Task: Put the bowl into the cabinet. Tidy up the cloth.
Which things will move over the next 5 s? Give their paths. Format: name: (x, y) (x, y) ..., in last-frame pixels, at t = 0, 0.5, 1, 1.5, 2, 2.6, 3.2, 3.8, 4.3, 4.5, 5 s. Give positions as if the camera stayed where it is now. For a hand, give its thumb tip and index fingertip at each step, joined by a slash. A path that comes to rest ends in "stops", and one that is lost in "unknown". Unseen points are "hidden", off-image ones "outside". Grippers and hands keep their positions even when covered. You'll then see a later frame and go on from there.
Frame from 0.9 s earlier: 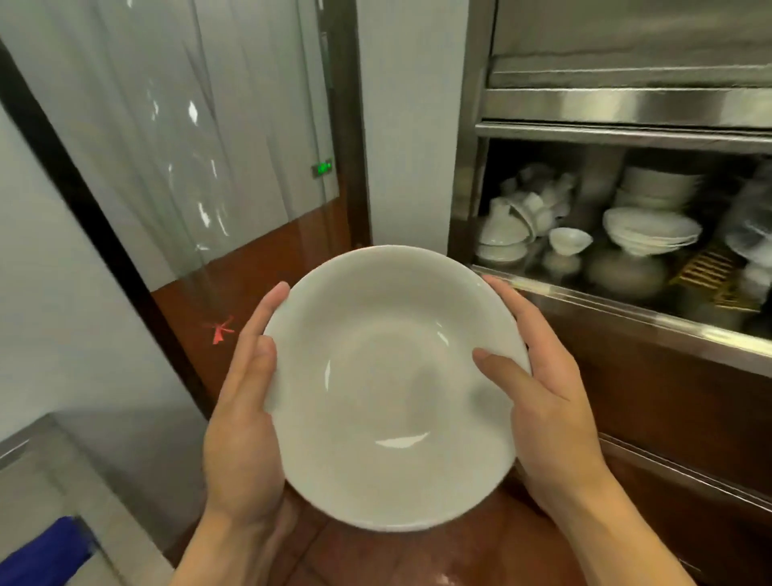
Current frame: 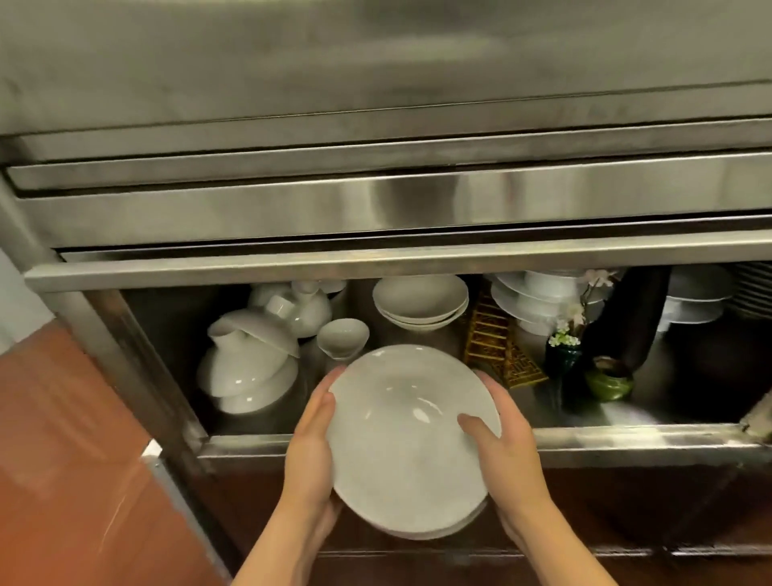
stack of white bowls: (410, 440) (426, 384) (430, 370) (439, 358) hidden hidden hidden hidden hidden hidden hidden
left hand: (334, 392)/(350, 368) (365, 352)/(371, 334) (369, 339)/(382, 322) (291, 364)/(319, 330) unknown
right hand: (457, 411)/(468, 369) (464, 369)/(472, 334) (468, 350)/(477, 326) (420, 360)/(407, 327) unknown

